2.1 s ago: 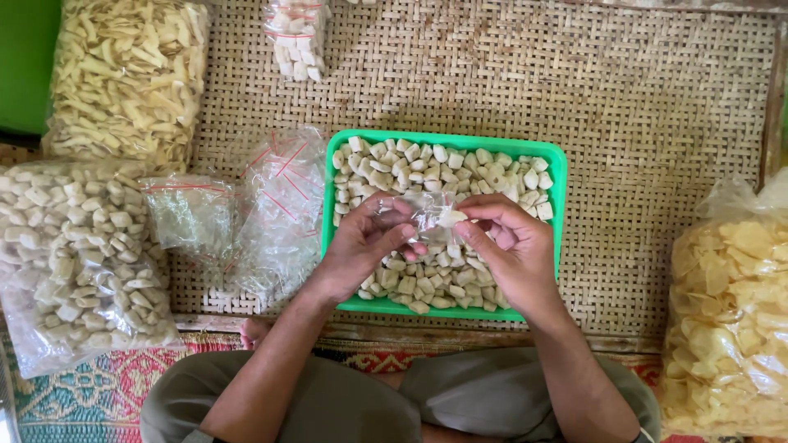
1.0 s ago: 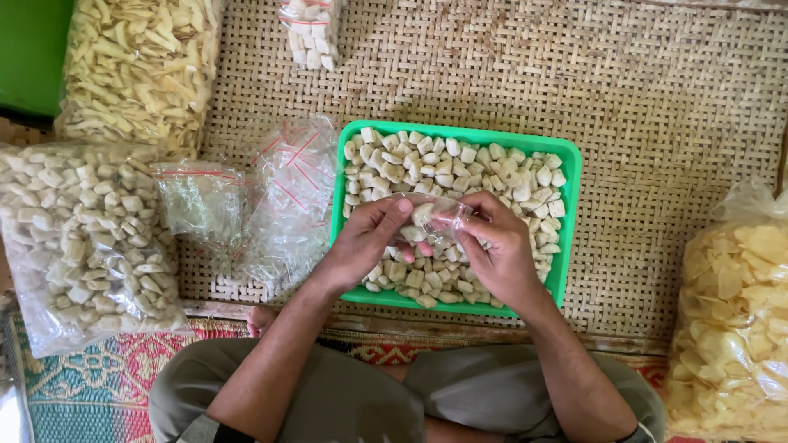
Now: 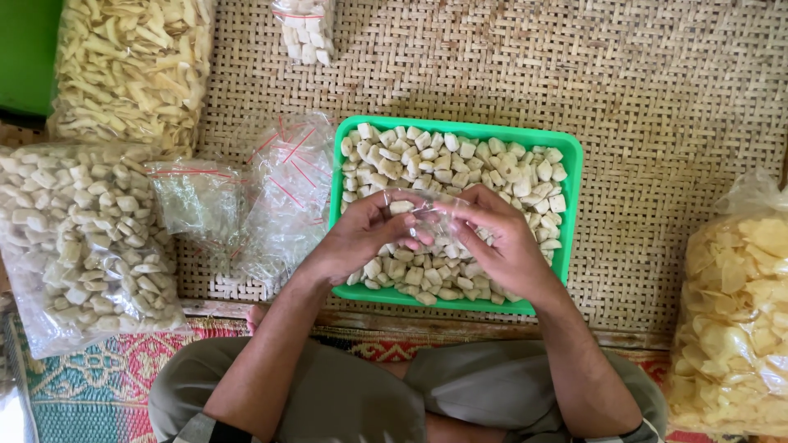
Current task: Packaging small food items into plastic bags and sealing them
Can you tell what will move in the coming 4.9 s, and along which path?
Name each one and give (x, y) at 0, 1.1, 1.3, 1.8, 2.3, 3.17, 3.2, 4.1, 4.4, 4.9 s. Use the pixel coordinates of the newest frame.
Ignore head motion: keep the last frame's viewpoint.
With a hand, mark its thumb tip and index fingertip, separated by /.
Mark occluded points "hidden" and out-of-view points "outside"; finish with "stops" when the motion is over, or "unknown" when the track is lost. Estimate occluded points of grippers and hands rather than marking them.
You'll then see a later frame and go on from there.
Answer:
small clear zip bag: (421, 214) (398, 189) (398, 189) (415, 203) (417, 212) (411, 220) (411, 219) (419, 218) (421, 218) (399, 186)
white pillow-shaped snack piece: (401, 207) (372, 187) (372, 187) (390, 199) (390, 213) (392, 223) (392, 221) hidden hidden hidden
white pillow-shaped snack piece: hidden hidden (424, 258) (457, 204) (441, 208) (414, 209) (411, 209) (397, 200) (399, 198) (368, 174)
left hand: (415, 219)/(430, 201) (342, 162)/(393, 172) (351, 165)/(393, 172) (405, 197)/(417, 192) (422, 214)/(432, 201) (390, 182)/(421, 229) (389, 181)/(421, 227) (410, 217)/(420, 207) (414, 217)/(421, 204) (376, 172)/(394, 177)
right hand: (458, 226)/(437, 200) (422, 282)/(408, 269) (431, 272)/(423, 256) (462, 219)/(471, 192) (445, 221)/(460, 210) (433, 219)/(427, 217) (433, 219)/(425, 220) (443, 226)/(419, 203) (442, 224)/(421, 205) (534, 168)/(527, 149)

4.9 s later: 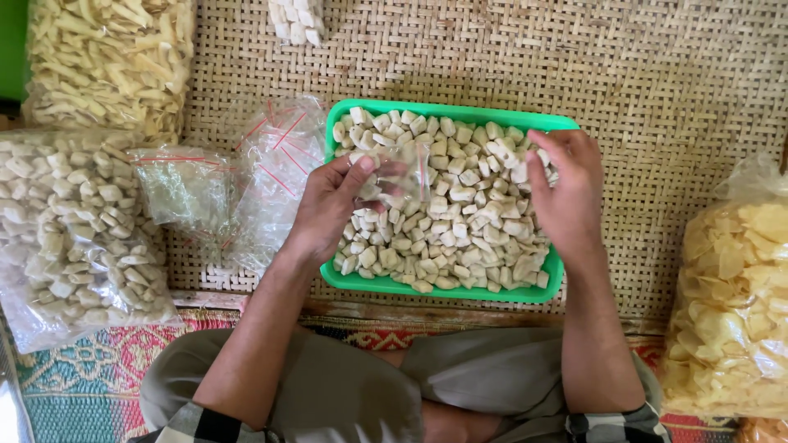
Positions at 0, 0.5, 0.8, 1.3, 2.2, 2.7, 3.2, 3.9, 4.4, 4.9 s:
small clear zip bag: (394, 172) (396, 167) (394, 167) (397, 170) (417, 187) (421, 192) (428, 197) (428, 198) (426, 200) (395, 168)
white pillow-shaped snack piece: (362, 160) (365, 156) (362, 155) (367, 157) (391, 173) (402, 180) (409, 184) (407, 179) (409, 183) (368, 154)
white pillow-shaped snack piece: hidden hidden hidden hidden (452, 188) (439, 185) (437, 200) (426, 204) (420, 219) (392, 181)
left hand: (371, 157)/(390, 163) (370, 161)/(391, 156) (373, 161)/(388, 153) (376, 161)/(392, 156) (403, 181)/(417, 172) (421, 186)/(431, 175) (425, 190)/(433, 182) (414, 183)/(429, 181) (424, 210)/(424, 180) (386, 165)/(389, 145)
right hand: (534, 153)/(527, 133) (509, 163)/(510, 146) (508, 156)/(509, 142) (492, 184)/(492, 166) (458, 199)/(465, 178) (446, 194)/(448, 182) (446, 208)/(442, 187) (453, 204)/(447, 204) (446, 210)/(428, 200) (441, 204)/(436, 184)

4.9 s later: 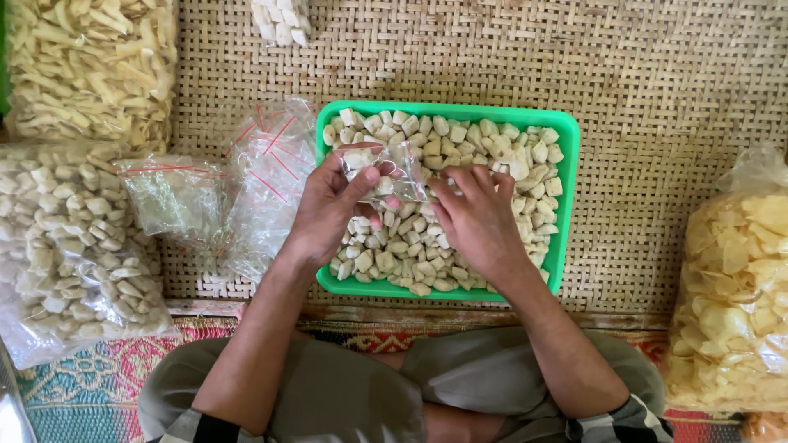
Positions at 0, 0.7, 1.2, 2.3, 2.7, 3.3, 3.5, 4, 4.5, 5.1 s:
small clear zip bag: (387, 172) (400, 177) (413, 188) (413, 192) (415, 194) (389, 180) stops
white pillow-shaped snack piece: (358, 159) (375, 164) (394, 176) (389, 177) (391, 178) (360, 169) (351, 165) stops
white pillow-shaped snack piece: (384, 186) (399, 191) (419, 201) (410, 205) (410, 206) hidden hidden hidden hidden hidden
white pillow-shaped snack piece: hidden hidden (443, 184) (420, 184) (414, 185) hidden hidden hidden hidden hidden
left hand: (377, 170)/(380, 148) (381, 169)/(397, 154) (410, 190)/(418, 163) (407, 189)/(415, 164) (406, 190)/(416, 165) (379, 171)/(384, 161) (369, 165)/(374, 162) stops
right hand: (436, 205)/(431, 186) (442, 192)/(433, 178) (447, 190)/(450, 171) (438, 194)/(432, 185) (441, 193)/(426, 185) (467, 181)/(454, 158) (433, 213)/(417, 202) (407, 230)/(394, 217) (400, 234)/(386, 221) (399, 223)/(390, 217)

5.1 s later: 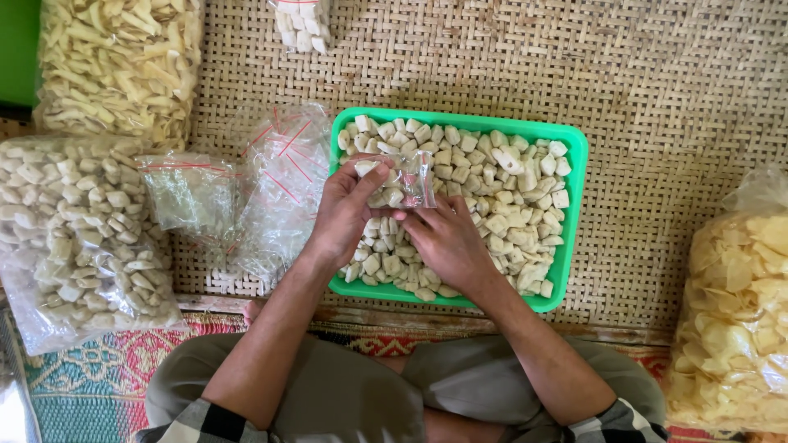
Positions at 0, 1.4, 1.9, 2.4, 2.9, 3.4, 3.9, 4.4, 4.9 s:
small clear zip bag: (396, 181) (407, 197) (409, 198) (415, 200) (415, 205) (411, 204) (398, 185) (398, 185) (403, 192)
white pillow-shaped snack piece: (366, 167) (388, 184) (386, 185) (393, 190) (388, 195) (387, 190) (368, 173) (368, 172) (372, 178)
white pillow-shaped snack piece: hidden (436, 191) (427, 185) (427, 187) (411, 191) (412, 189) (392, 168) (393, 168) (397, 174)
left hand: (383, 166)/(390, 163) (419, 198)/(420, 182) (419, 193)/(418, 182) (423, 201)/(425, 190) (415, 197)/(423, 185) (419, 207)/(420, 189) (404, 187)/(401, 167) (403, 185)/(403, 167) (405, 192)/(405, 174)
right hand: (407, 227)/(399, 221) (444, 202)/(443, 183) (436, 200)/(436, 198) (440, 194)/(438, 187) (442, 201)/(430, 192) (443, 214)/(433, 198) (420, 242)/(409, 224) (398, 244)/(388, 229) (460, 212)/(470, 191)

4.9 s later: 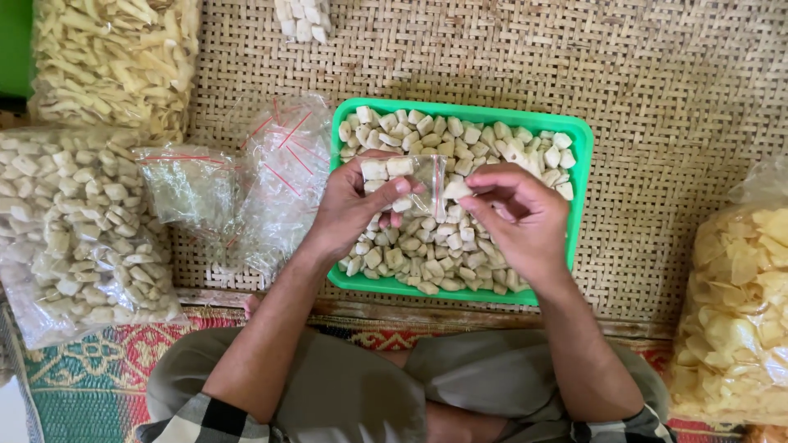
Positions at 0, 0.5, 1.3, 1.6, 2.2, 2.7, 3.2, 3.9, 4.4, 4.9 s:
small clear zip bag: (405, 185) (416, 196) (419, 195) (417, 196) (409, 208) (391, 181) (393, 184) (404, 199) stops
white pillow-shaped snack piece: (373, 170) (386, 182) (382, 181) (385, 183) (377, 195) hidden hidden hidden hidden hidden
white pillow-shaped snack piece: (399, 166) (413, 181) (416, 180) (410, 180) (401, 192) hidden hidden hidden hidden hidden
white pillow-shaped snack piece: (457, 190) (440, 189) (442, 183) (434, 181) (423, 191) (397, 165) (398, 167) (415, 182) (422, 186) (421, 188)
left hand: (407, 184)/(407, 167) (420, 198)/(419, 173) (407, 171)/(417, 176) (417, 188)/(421, 169) (423, 200)/(420, 180) (402, 175)/(395, 156) (400, 176)/(393, 160) (414, 185)/(411, 173) (419, 188)/(418, 176) (425, 217)/(424, 182)
right hand: (463, 205)/(473, 183) (451, 197)/(455, 181) (447, 195)/(457, 192) (449, 190)/(444, 186) (440, 197)/(433, 195) (439, 195)/(430, 192) (395, 228)/(392, 221) (451, 202)/(442, 188) (442, 203)/(439, 198) (443, 201)/(442, 198)

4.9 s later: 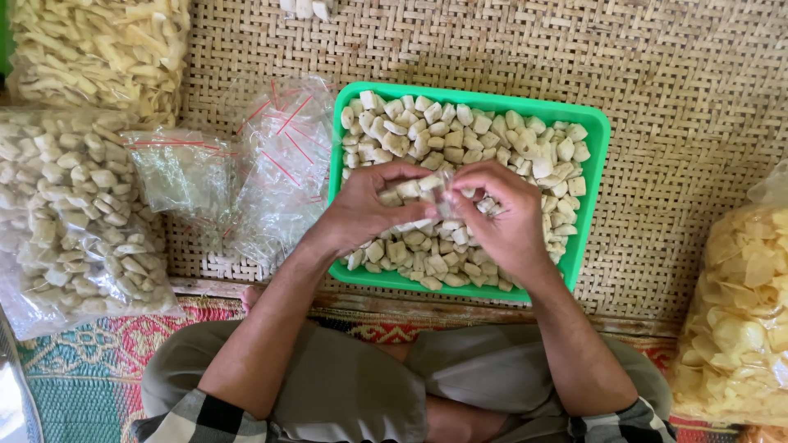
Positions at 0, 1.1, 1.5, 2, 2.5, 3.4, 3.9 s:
small clear zip bag: (416, 198) (401, 182) (409, 198) (409, 197) (408, 197) (417, 204) (428, 206)
white pillow-shaped snack piece: (430, 182) (405, 166) (420, 182) (420, 175) (418, 177) hidden hidden
white pillow-shaped snack piece: (428, 196) (412, 177) (425, 195) (422, 190) (420, 191) hidden hidden
white pillow-shaped snack piece: hidden (469, 189) (449, 196) (440, 205) (431, 210) hidden hidden
left hand: (433, 213)/(432, 175) (412, 193)/(411, 140) (423, 212)/(430, 166) (421, 203)/(425, 162) (421, 206)/(424, 166) (429, 194)/(437, 183) (431, 187)/(438, 184)
right hand: (452, 195)/(451, 193) (467, 202)/(472, 190) (452, 206)/(453, 191) (444, 215)/(432, 189) (447, 210)/(439, 205) (452, 208)/(445, 206) (454, 195)/(456, 194)

